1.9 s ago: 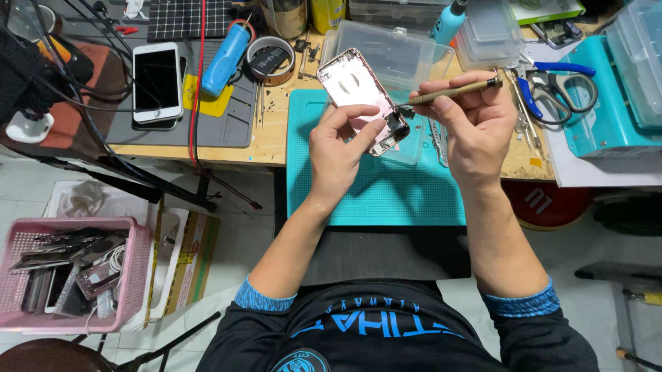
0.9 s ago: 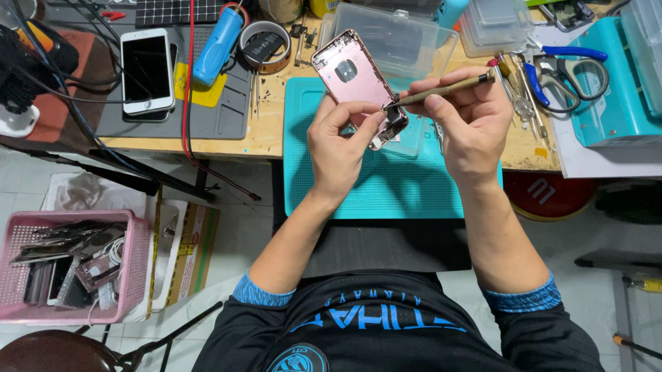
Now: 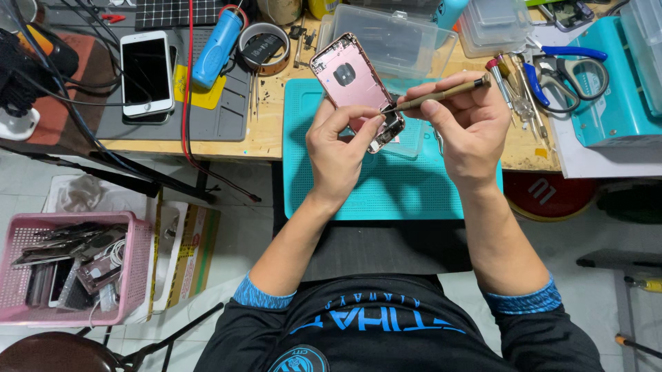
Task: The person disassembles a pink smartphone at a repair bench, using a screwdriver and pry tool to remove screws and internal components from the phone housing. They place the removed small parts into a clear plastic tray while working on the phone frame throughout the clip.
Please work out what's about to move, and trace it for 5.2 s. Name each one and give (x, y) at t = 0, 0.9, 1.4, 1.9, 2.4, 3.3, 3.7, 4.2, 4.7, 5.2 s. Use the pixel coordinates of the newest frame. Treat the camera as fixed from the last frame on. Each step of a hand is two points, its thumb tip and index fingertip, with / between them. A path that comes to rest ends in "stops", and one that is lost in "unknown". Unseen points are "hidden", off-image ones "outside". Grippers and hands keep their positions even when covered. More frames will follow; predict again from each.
pink phone housing: (357, 91) (352, 91) (334, 83) (328, 84) (330, 86) (331, 87) (334, 90) (333, 90) (335, 89) (329, 85)
gold precision screwdriver: (439, 95) (446, 92) (437, 98) (437, 102) (431, 106) (423, 108) (422, 107) (423, 100) (416, 99) (410, 100)
left hand: (380, 118)/(375, 113) (370, 116)/(342, 74) (344, 99)/(339, 80) (348, 100)/(358, 94) (350, 105)/(355, 100) (352, 107)/(356, 101) (354, 106)/(356, 100) (352, 106)/(359, 101) (354, 105)/(357, 97) (350, 102)/(349, 90)
right hand: (428, 104)/(443, 84) (435, 98)/(450, 81) (422, 108)/(469, 65) (421, 109)/(471, 68) (414, 113)/(458, 74) (405, 110)/(440, 73) (402, 108)/(436, 64) (406, 97)/(431, 59) (402, 105)/(426, 63) (396, 109)/(418, 68)

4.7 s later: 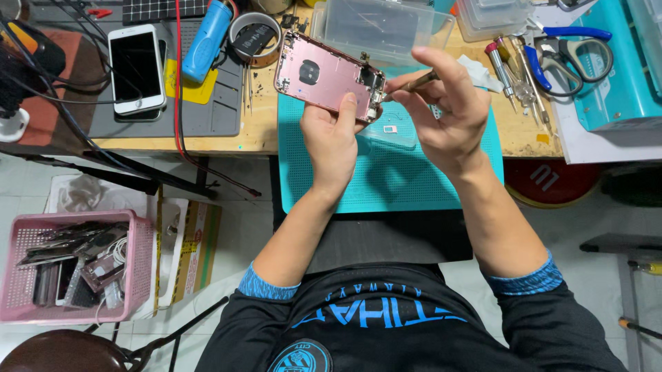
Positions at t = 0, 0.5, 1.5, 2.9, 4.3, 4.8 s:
pink phone housing: (329, 77) (323, 74) (346, 51) (337, 81) (353, 79) (351, 78)
gold precision screwdriver: (412, 86) (406, 87) (469, 79) (441, 86) stops
left hand: (349, 93)/(352, 85) (344, 91)/(343, 79) (365, 77)/(365, 81) (352, 100)/(350, 80) (386, 115)/(384, 110) (386, 112)/(382, 108)
right hand: (398, 92)/(421, 47) (392, 96)/(413, 53) (451, 86)/(509, 46) (431, 101)/(465, 51) (427, 92)/(483, 29) (425, 95)/(480, 45)

